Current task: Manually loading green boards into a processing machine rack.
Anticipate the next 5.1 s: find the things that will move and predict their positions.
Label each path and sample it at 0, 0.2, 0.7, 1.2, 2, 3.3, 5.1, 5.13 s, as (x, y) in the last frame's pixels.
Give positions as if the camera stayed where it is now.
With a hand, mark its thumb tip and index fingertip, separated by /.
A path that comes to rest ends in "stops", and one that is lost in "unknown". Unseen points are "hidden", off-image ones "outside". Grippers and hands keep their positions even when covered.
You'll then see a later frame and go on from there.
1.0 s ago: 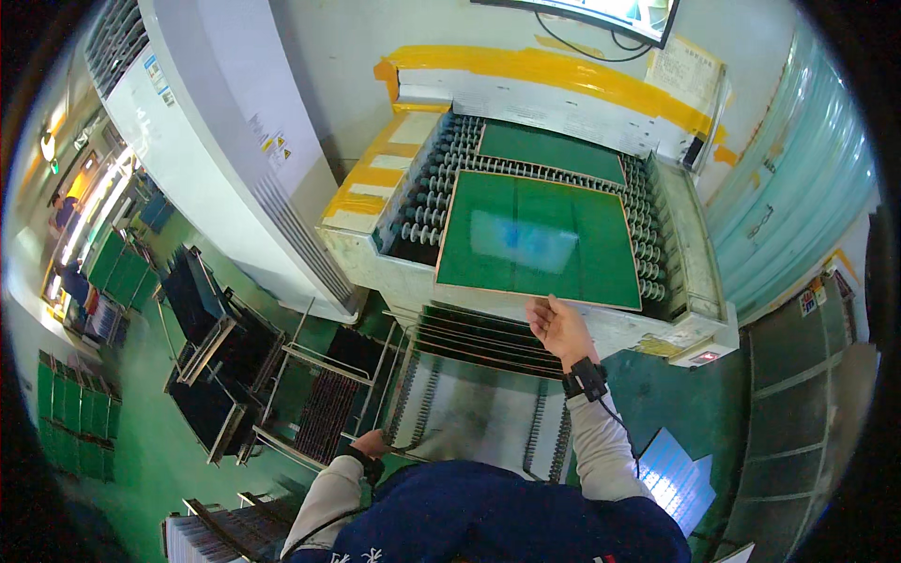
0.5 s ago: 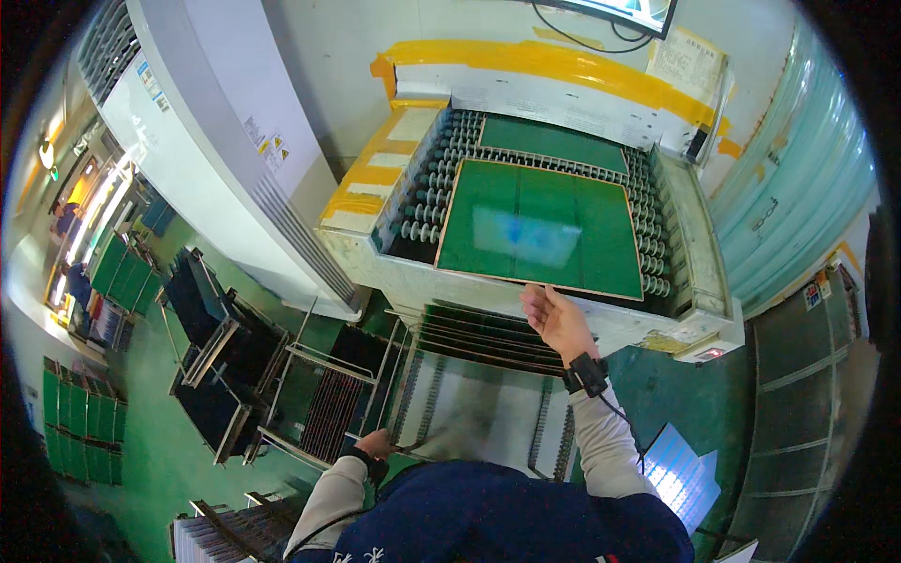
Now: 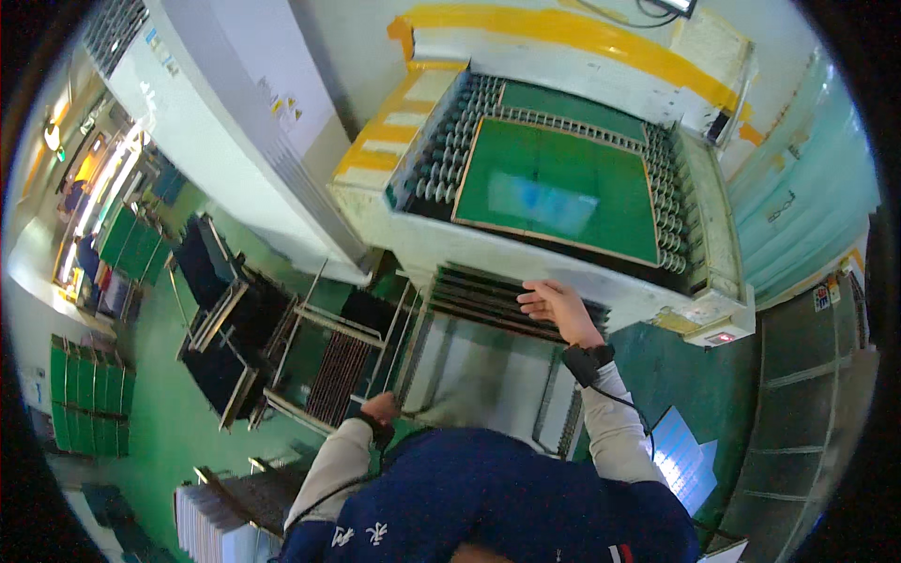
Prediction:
right hand: (540, 285)/(529, 286) (529, 323)/(530, 316) (522, 346)/(526, 332) (525, 342)/(533, 333) stops

